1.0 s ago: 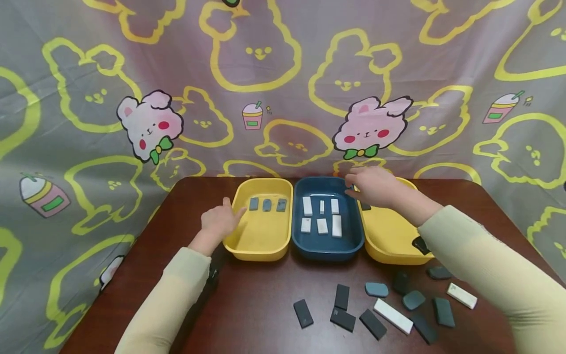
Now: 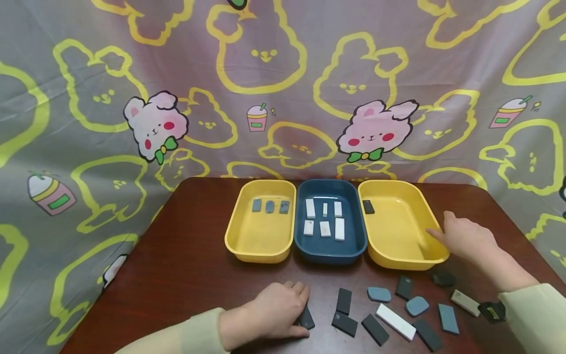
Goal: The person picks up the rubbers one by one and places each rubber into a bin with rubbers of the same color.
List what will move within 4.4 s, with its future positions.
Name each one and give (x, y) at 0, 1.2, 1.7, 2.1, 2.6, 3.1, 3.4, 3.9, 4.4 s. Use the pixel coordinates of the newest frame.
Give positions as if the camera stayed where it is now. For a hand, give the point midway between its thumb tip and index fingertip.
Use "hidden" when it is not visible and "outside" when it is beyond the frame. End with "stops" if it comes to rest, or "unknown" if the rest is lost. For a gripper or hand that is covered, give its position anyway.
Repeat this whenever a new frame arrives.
black rectangular rubber: (307, 319) (330, 264) (370, 214) (394, 221) (388, 236) (388, 231) (387, 227) (386, 220) (384, 214)
left hand: (309, 317) (334, 266) (372, 218) (391, 222) (389, 229) (389, 224) (388, 217) (391, 216) (380, 229)

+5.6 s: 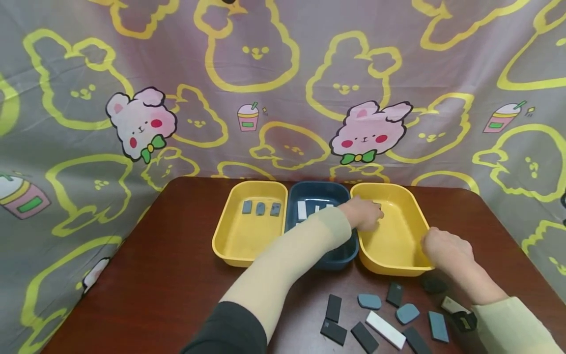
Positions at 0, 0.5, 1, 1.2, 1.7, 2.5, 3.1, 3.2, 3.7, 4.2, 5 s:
black rectangular rubber: (333, 308) (333, 308) (333, 308) (333, 308) (336, 309) (336, 313) (336, 310) (337, 308) (368, 269) (387, 220) (387, 228)
left hand: (383, 222) (374, 230) (343, 238) (339, 256) (342, 312) (340, 317) (337, 312) (339, 311) (374, 274) (390, 227) (389, 226)

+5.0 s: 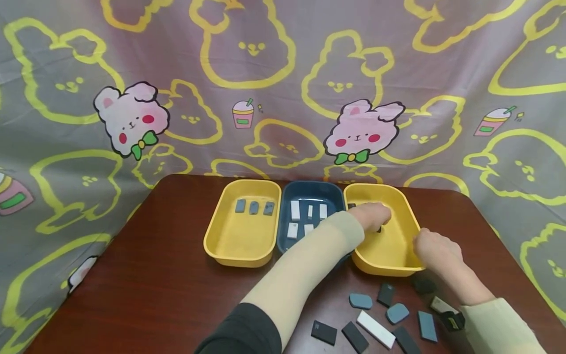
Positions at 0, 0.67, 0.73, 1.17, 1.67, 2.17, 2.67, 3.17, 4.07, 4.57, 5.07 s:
black rectangular rubber: (379, 228) (379, 228) (379, 228) (379, 227) (382, 217) (382, 209) stops
left hand: (382, 226) (381, 227) (379, 227) (378, 249) (386, 246) (391, 239) (390, 237) (388, 228) (363, 215) (339, 300) (326, 340)

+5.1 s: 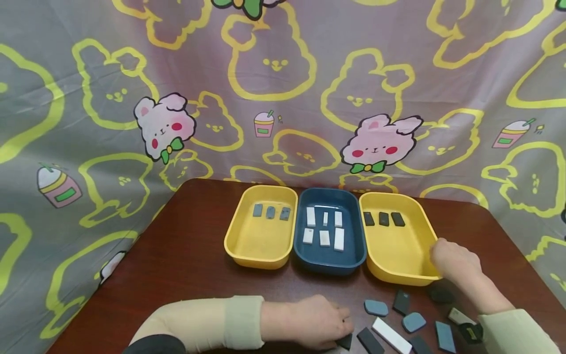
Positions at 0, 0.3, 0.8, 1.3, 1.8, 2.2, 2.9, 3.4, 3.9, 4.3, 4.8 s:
black rectangular rubber: (343, 340) (342, 342) (340, 336) (367, 282) (380, 232) (380, 215) (386, 228) hidden hidden hidden hidden
left hand: (341, 342) (342, 340) (340, 332) (368, 281) (381, 234) (381, 219) (387, 230) (380, 233) stops

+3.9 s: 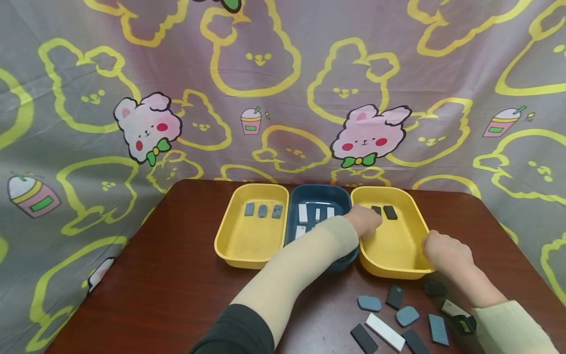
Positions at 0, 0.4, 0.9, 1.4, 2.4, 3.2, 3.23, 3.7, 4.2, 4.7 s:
blue-gray rounded rubber: (369, 303) (369, 303) (369, 303) (369, 303) (369, 303) hidden hidden hidden (356, 310) (314, 279)
left hand: (369, 232) (370, 231) (370, 231) (374, 233) (373, 285) (370, 312) (371, 313) (372, 315) (357, 309) (319, 280)
right hand: (432, 253) (432, 251) (431, 252) (431, 253) (432, 255) (432, 254) (432, 254) (432, 254) (431, 251) (416, 229)

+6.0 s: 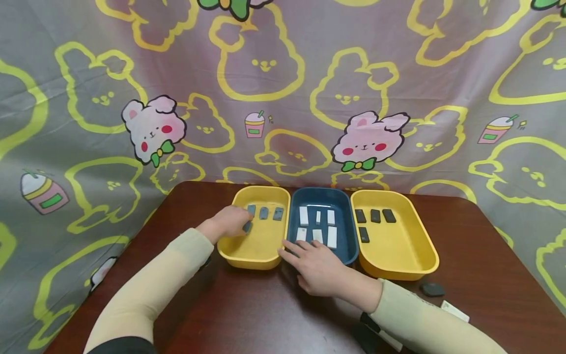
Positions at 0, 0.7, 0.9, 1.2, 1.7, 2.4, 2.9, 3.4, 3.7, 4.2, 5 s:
black rectangular rubber: (364, 338) (364, 338) (364, 338) (364, 338) (364, 338) (364, 335) (370, 324) (406, 264) (390, 236) (384, 231) (379, 227)
left hand: (245, 230) (265, 216) (286, 215) (322, 232) (359, 259) (361, 261) (361, 260) (361, 260) (361, 259) (363, 253) (363, 253)
right hand: (286, 265) (331, 243) (357, 252) (373, 285) (360, 336) (359, 344) (371, 332) (402, 273) (390, 243) (386, 233) (381, 228)

